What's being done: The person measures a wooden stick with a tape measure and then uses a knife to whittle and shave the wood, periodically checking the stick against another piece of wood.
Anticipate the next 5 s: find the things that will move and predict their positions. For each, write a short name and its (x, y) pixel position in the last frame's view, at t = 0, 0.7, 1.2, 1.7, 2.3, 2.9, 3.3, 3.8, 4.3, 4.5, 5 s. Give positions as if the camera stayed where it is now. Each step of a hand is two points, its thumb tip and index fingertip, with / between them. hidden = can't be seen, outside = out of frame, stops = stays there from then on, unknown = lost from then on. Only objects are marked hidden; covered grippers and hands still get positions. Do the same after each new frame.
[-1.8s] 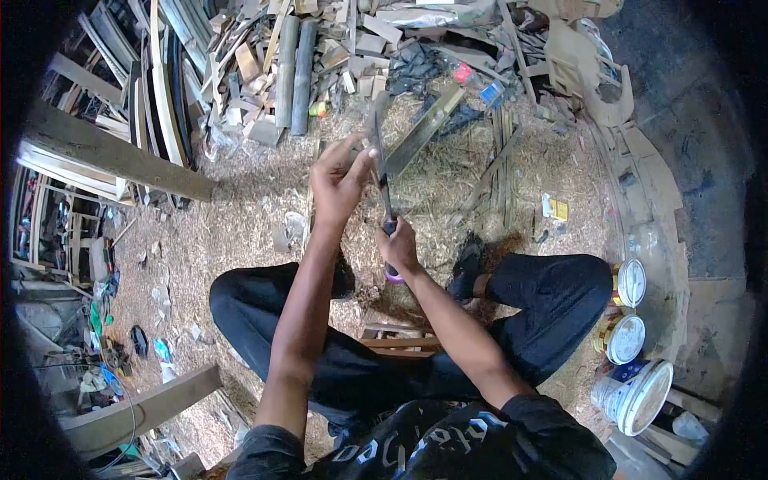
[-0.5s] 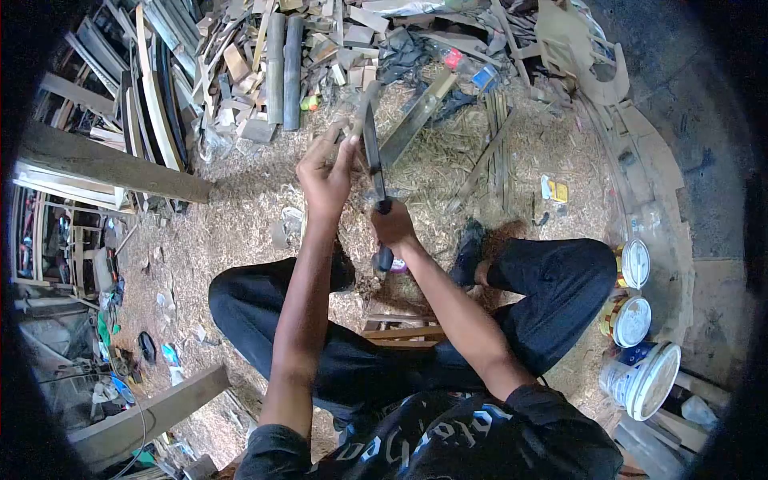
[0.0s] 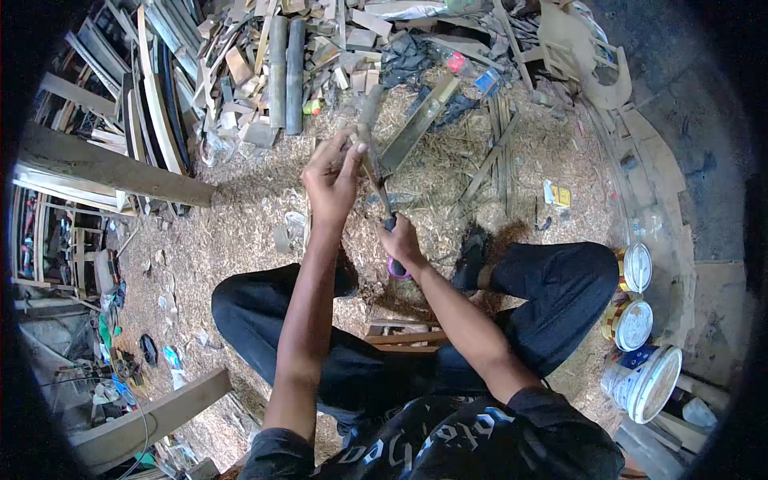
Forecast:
long knife with dark handle: (383, 192) (385, 206) (390, 210) (365, 175) (374, 189) (391, 216) (368, 181) (359, 177) (362, 175) (367, 183) (368, 185)
left hand: (361, 146)/(353, 130) (351, 149)/(345, 131) (357, 140)/(353, 123) (350, 146)/(345, 129) (347, 146)/(341, 128) (363, 149)/(360, 129) (338, 144)/(329, 130) stops
right hand: (379, 226)/(391, 225) (384, 230)/(392, 228) (385, 234)/(395, 233) (359, 214)/(367, 212) (372, 224)/(383, 221) (388, 246)/(397, 244) (358, 216)/(367, 216) (354, 219)/(362, 203) (356, 217)/(365, 207) (361, 216)/(368, 211) (369, 216)/(374, 211)

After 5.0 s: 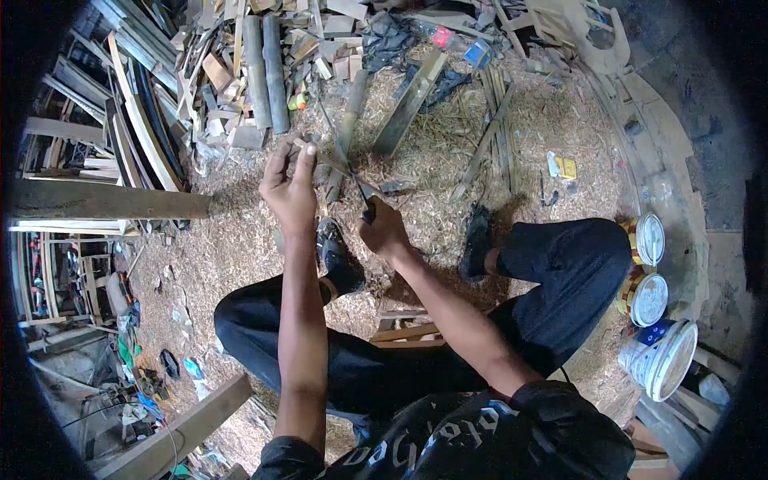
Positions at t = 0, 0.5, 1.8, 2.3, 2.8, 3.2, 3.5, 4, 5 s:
long knife with dark handle: (356, 184) (349, 184) (363, 185) (362, 184) (381, 197) (387, 206) (392, 215) (401, 228) (348, 186)
thin wooden stick: (348, 174) (346, 175) (347, 168) (344, 161) (352, 164) (356, 164) (361, 163) (359, 168) (346, 179)
left hand: (308, 149)/(298, 138) (299, 151)/(289, 140) (309, 149)/(300, 138) (304, 142)/(301, 135) (311, 155)/(302, 142) (294, 152)/(290, 142) (299, 148)/(292, 138) (289, 148)/(283, 141) (297, 151)/(287, 141)
right hand: (360, 216)/(366, 209) (357, 222)/(360, 213) (365, 221)/(376, 215) (365, 218)/(374, 214) (380, 219)/(388, 216) (385, 224)/(392, 222) (387, 232)/(397, 230) (401, 251)/(407, 246) (347, 223)/(354, 218)

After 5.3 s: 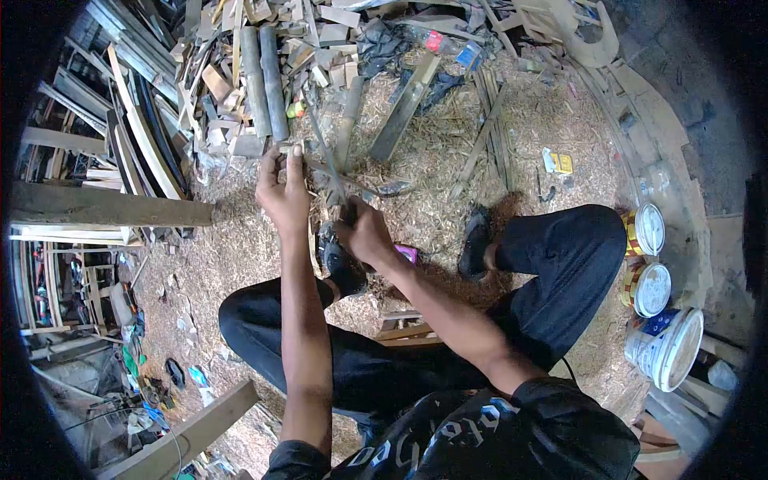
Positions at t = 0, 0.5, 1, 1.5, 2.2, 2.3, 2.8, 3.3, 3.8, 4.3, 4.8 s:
long knife with dark handle: (336, 180) (335, 180) (336, 180) (341, 185) (383, 206) (378, 204) (379, 205) (394, 219) (321, 182) (324, 180) (330, 182)
right hand: (337, 222)/(346, 211) (337, 223)/(343, 202) (345, 219)/(348, 206) (347, 221)/(352, 208) (383, 228)/(392, 225) (377, 229)/(387, 228) (382, 229)/(389, 224) (394, 238)/(402, 233) (328, 224)/(332, 209) (332, 226)/(338, 211) (336, 221)/(340, 209)

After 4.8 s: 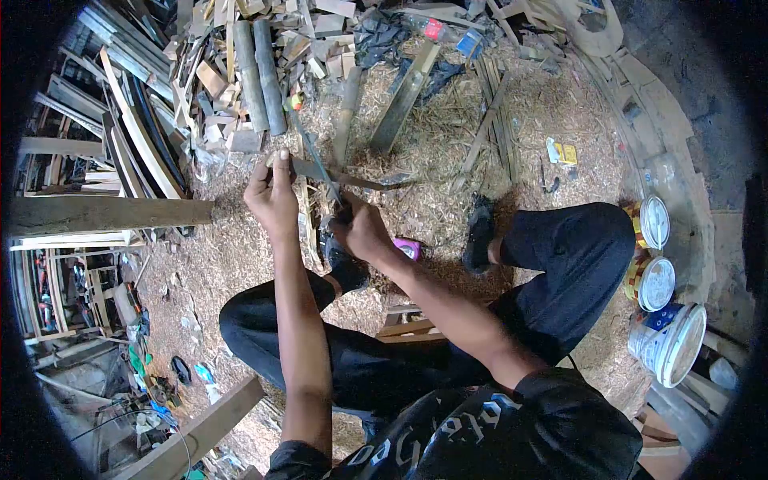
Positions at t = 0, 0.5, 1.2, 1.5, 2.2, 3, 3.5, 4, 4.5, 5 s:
long knife with dark handle: (328, 180) (341, 182) (391, 204) (372, 192) (387, 203) (309, 183) (333, 180) (328, 182) (346, 181) (363, 197)
left hand: (280, 156)/(285, 153) (280, 155)/(287, 155) (272, 153)/(282, 156) (274, 151)/(284, 153) (276, 149)/(284, 141) (277, 172)/(279, 174) (276, 169)/(277, 172) (270, 166)/(270, 173) (267, 169)/(265, 174) (257, 172)/(255, 172)
right hand: (335, 221)/(339, 208) (347, 221)/(355, 216) (388, 229)/(395, 227) (375, 222)/(384, 221) (384, 229)/(395, 228) (316, 231)/(325, 220) (336, 229)/(344, 217) (336, 226)/(340, 213) (352, 222)/(358, 216) (366, 226)/(375, 221)

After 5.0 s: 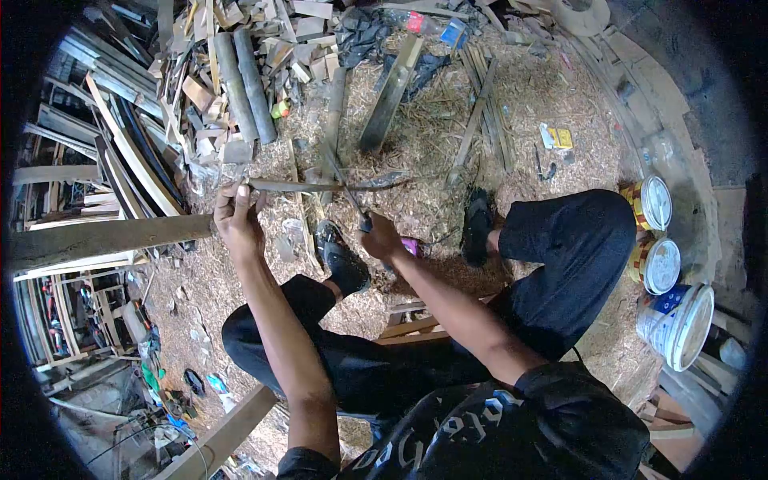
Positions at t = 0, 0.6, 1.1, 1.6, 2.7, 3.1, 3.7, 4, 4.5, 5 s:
long knife with dark handle: (353, 200) (390, 215) (385, 212) (310, 208) (341, 209) (331, 210) (364, 207) (352, 206) (366, 214) (380, 218)
left hand: (241, 189)/(239, 189) (261, 186)/(260, 181) (244, 186)/(249, 175) (248, 193)/(257, 184) (249, 191)/(257, 178) (246, 189)/(255, 180) (245, 187)/(255, 174) (245, 186)/(253, 170) (241, 186)/(249, 172) (237, 188)/(244, 171)
right hand: (359, 230)/(368, 224) (399, 244)/(411, 239) (386, 239)/(395, 232) (318, 242)/(322, 230) (346, 231)/(353, 226) (337, 231)/(345, 222) (368, 231)/(375, 224) (352, 230)/(361, 223) (368, 232)/(376, 228) (380, 240)/(387, 237)

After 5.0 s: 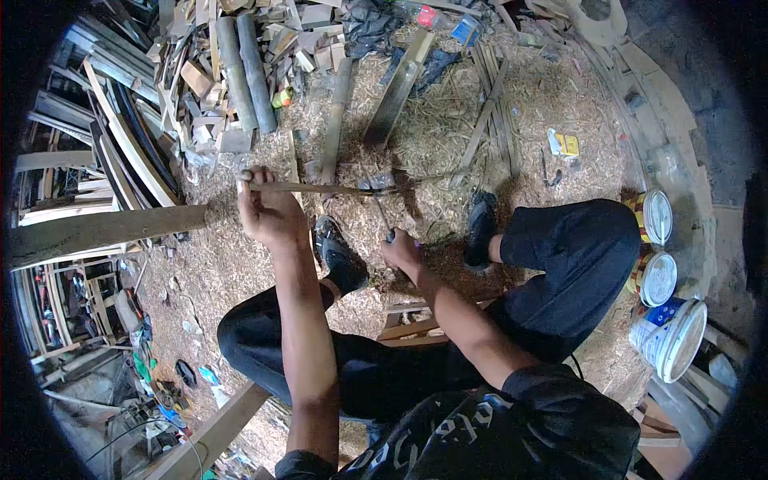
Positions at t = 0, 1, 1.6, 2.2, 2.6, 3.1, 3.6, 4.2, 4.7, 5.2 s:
long knife with dark handle: (383, 218) (345, 203) (337, 207) (354, 204) (349, 200) (370, 203) (383, 208) (383, 209) (395, 219) (332, 207)
thin wooden stick: (337, 190) (341, 198) (335, 196) (339, 190) (336, 185) (341, 180) (349, 177) (349, 177) (345, 179) (338, 189)
left hand: (238, 190)/(246, 172) (249, 186)/(264, 188) (238, 192)/(258, 195) (242, 188)/(258, 188) (243, 182)/(262, 185) (245, 181)/(265, 176) (254, 176)/(274, 174) (252, 168)/(271, 170) (245, 174)/(263, 171) (247, 184)/(262, 182)
right hand: (382, 241)/(390, 238) (343, 228)/(355, 224) (336, 230)/(347, 225) (354, 227)/(359, 216) (352, 224)/(361, 215) (370, 221)/(377, 216) (383, 230)/(392, 228) (385, 229)/(393, 225) (395, 238)/(403, 231) (335, 231)/(344, 224)

